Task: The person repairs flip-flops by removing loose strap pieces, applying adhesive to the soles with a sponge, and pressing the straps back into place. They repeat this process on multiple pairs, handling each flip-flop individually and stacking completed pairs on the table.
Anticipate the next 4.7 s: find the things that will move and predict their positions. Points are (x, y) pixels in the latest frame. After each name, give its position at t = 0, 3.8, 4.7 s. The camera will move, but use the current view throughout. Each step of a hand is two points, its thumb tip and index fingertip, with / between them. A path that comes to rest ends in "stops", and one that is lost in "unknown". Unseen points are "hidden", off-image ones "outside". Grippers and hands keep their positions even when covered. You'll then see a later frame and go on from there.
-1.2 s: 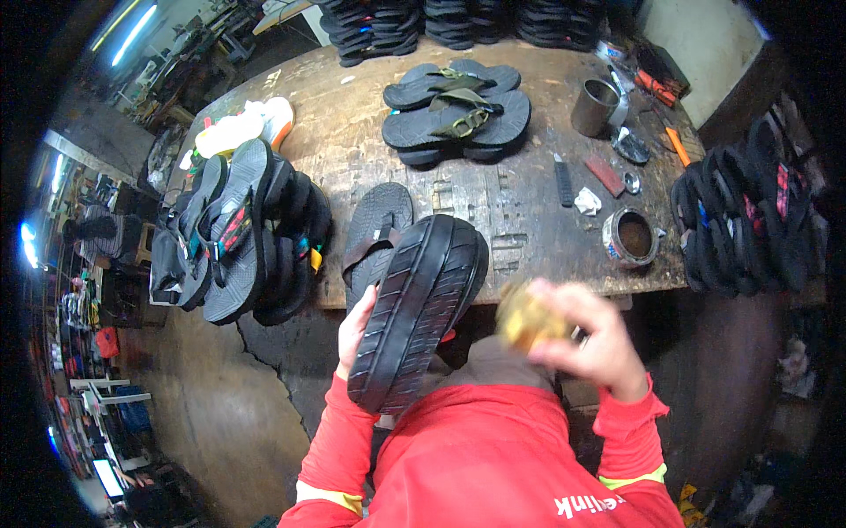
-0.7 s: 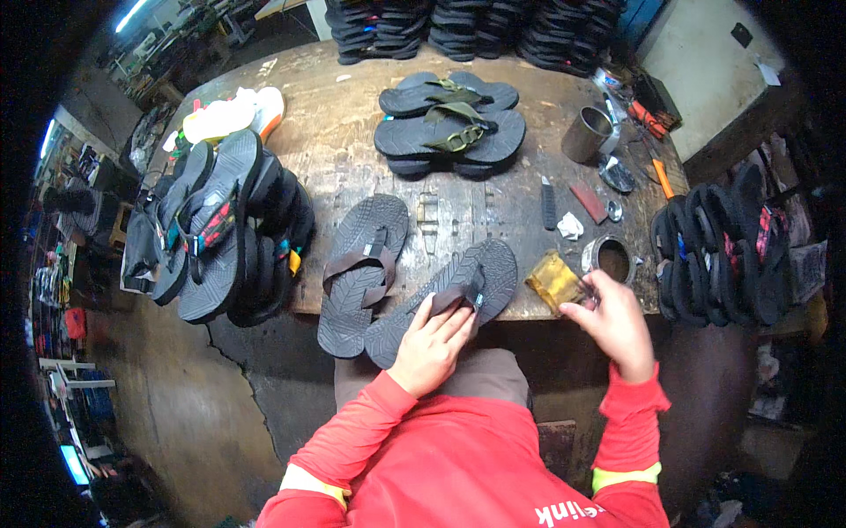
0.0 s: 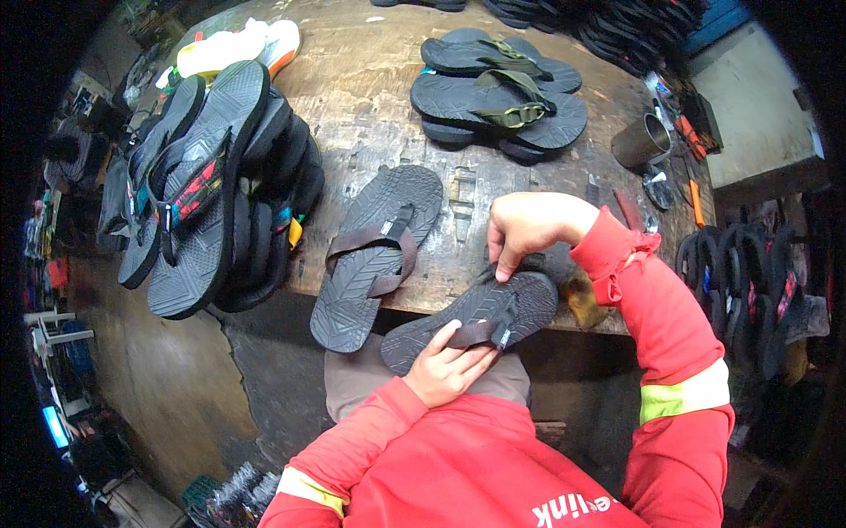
black flip-flop with brown straps: (471, 321) (496, 259) (500, 253)
small red-handled thread snips: (486, 275) (484, 350) (533, 376)
left hand: (477, 365)/(490, 354) outside (524, 269)/(519, 246)
right hand: (505, 282)/(499, 261) (500, 371)/(503, 352) (528, 376)/(530, 362)

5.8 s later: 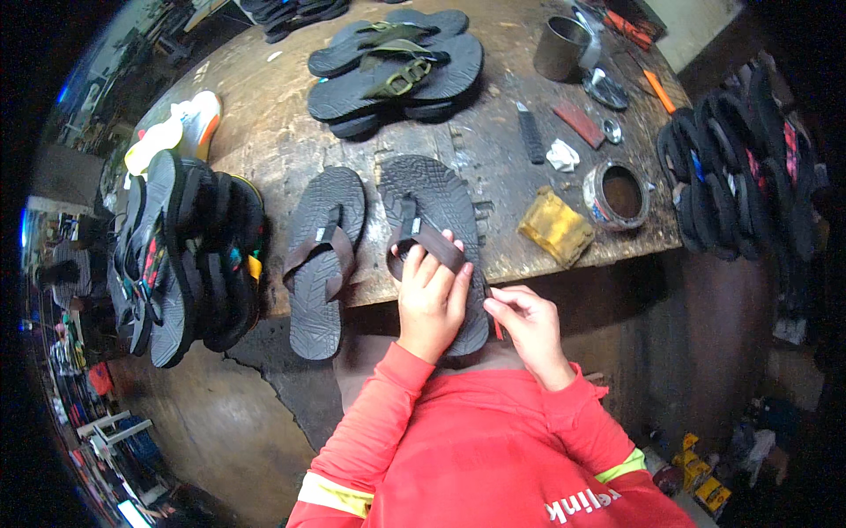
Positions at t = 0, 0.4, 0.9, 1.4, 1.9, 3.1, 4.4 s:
black flip-flop with brown straps: (434, 251) (434, 251) (436, 249) (436, 236) (433, 365) (437, 363) (441, 364)
small red-handled thread snips: (494, 317) (488, 308) (483, 280) (526, 281) (505, 313) (491, 268) (517, 340)
left hand: (463, 270)/(461, 246) (463, 270)/(460, 247) (462, 272)/(460, 246) (488, 285)/(463, 243) (456, 421)/(461, 367) (464, 422)/(461, 376) (466, 419)/(463, 376)
right hand: (484, 301)/(484, 287) (478, 289)/(481, 278) (473, 259)/(477, 255) (520, 270)/(518, 260) (495, 310)/(492, 298) (481, 272)/(483, 266) (512, 325)/(509, 312)

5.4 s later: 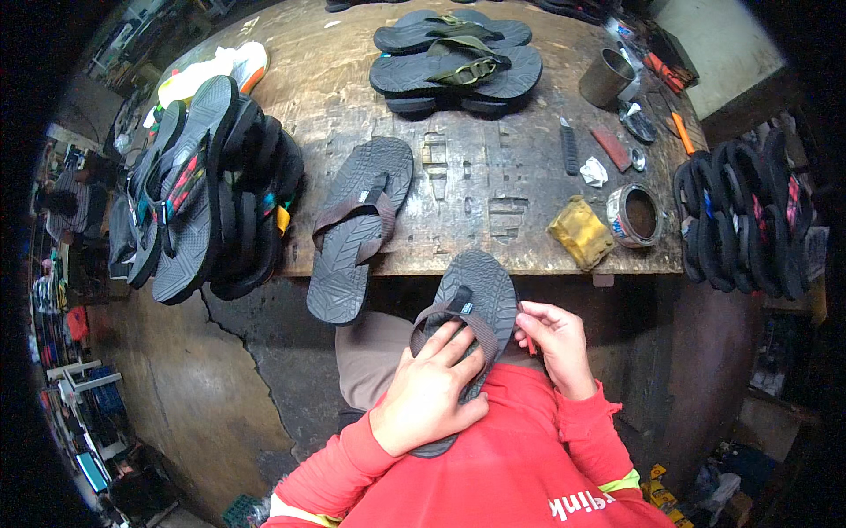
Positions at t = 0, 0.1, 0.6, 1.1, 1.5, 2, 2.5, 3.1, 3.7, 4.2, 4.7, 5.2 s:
black flip-flop with brown straps: (459, 343) (459, 344) (482, 207) (496, 194) stops
black flip-flop with brown straps: (358, 227) (358, 227) (358, 227) (375, 302) (365, 329) stops
small red-handled thread snips: (526, 333) (525, 326) (499, 304) (469, 280) (444, 260) (460, 276) (460, 258) (444, 263) (425, 267) (428, 278) (431, 288) (439, 278)
left hand: (481, 399)/(484, 351) (480, 400)/(480, 355) (503, 276)/(491, 230) (393, 342)/(375, 278) (378, 384)/(368, 319) (377, 382)/(369, 317) (371, 385)/(366, 319) (351, 388)/(358, 324) (344, 387)/(357, 326) (348, 374)/(362, 317) stops
right hand: (520, 318)/(515, 306) (523, 313)/(517, 303) (542, 340)/(538, 323) (500, 317)/(499, 295) (443, 267)/(445, 254) (451, 269)/(449, 261) (456, 263)/(454, 256) (443, 270)/(441, 265) (431, 273)/(436, 267) (473, 292)/(469, 277) (431, 296)/(422, 280) (437, 287)/(427, 274)

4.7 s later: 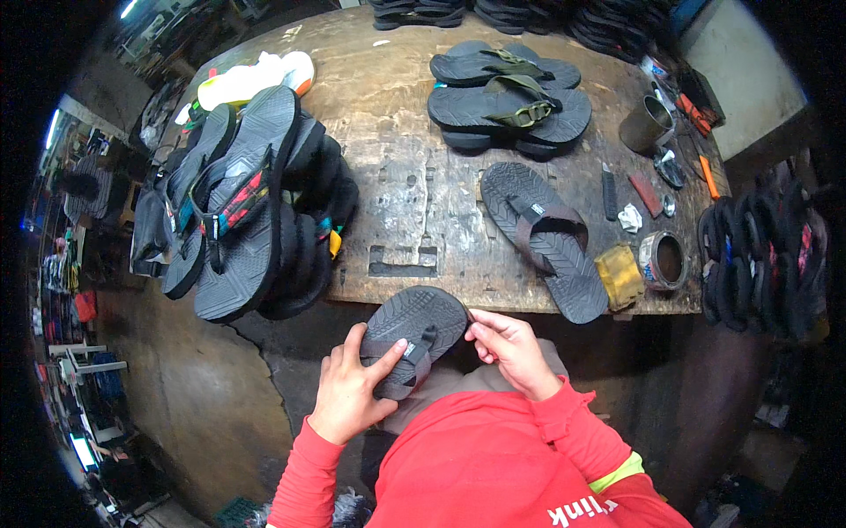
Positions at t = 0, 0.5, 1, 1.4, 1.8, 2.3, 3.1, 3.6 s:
black flip-flop with brown straps: (404, 356) (401, 355) (401, 353) (402, 353) (403, 352) (398, 349) (431, 267) (445, 258)
small red-handled thread snips: (473, 321) (482, 311) (466, 316) (468, 315) (480, 303) (465, 314) (616, 322) hidden
left hand: (386, 399)/(405, 345) (383, 397)/(404, 346) (380, 390)/(405, 344) (380, 388)/(404, 344) (385, 393)/(404, 344) (391, 401)/(400, 341) (446, 323)/(398, 270) (386, 352)/(387, 338)
right hand: (474, 329)/(464, 312) (480, 320)/(470, 306) (463, 322)/(453, 309) (468, 323)/(457, 312) (481, 314)/(470, 302) (470, 321)/(456, 308) (612, 323)/(615, 308) (586, 342)/(596, 329)

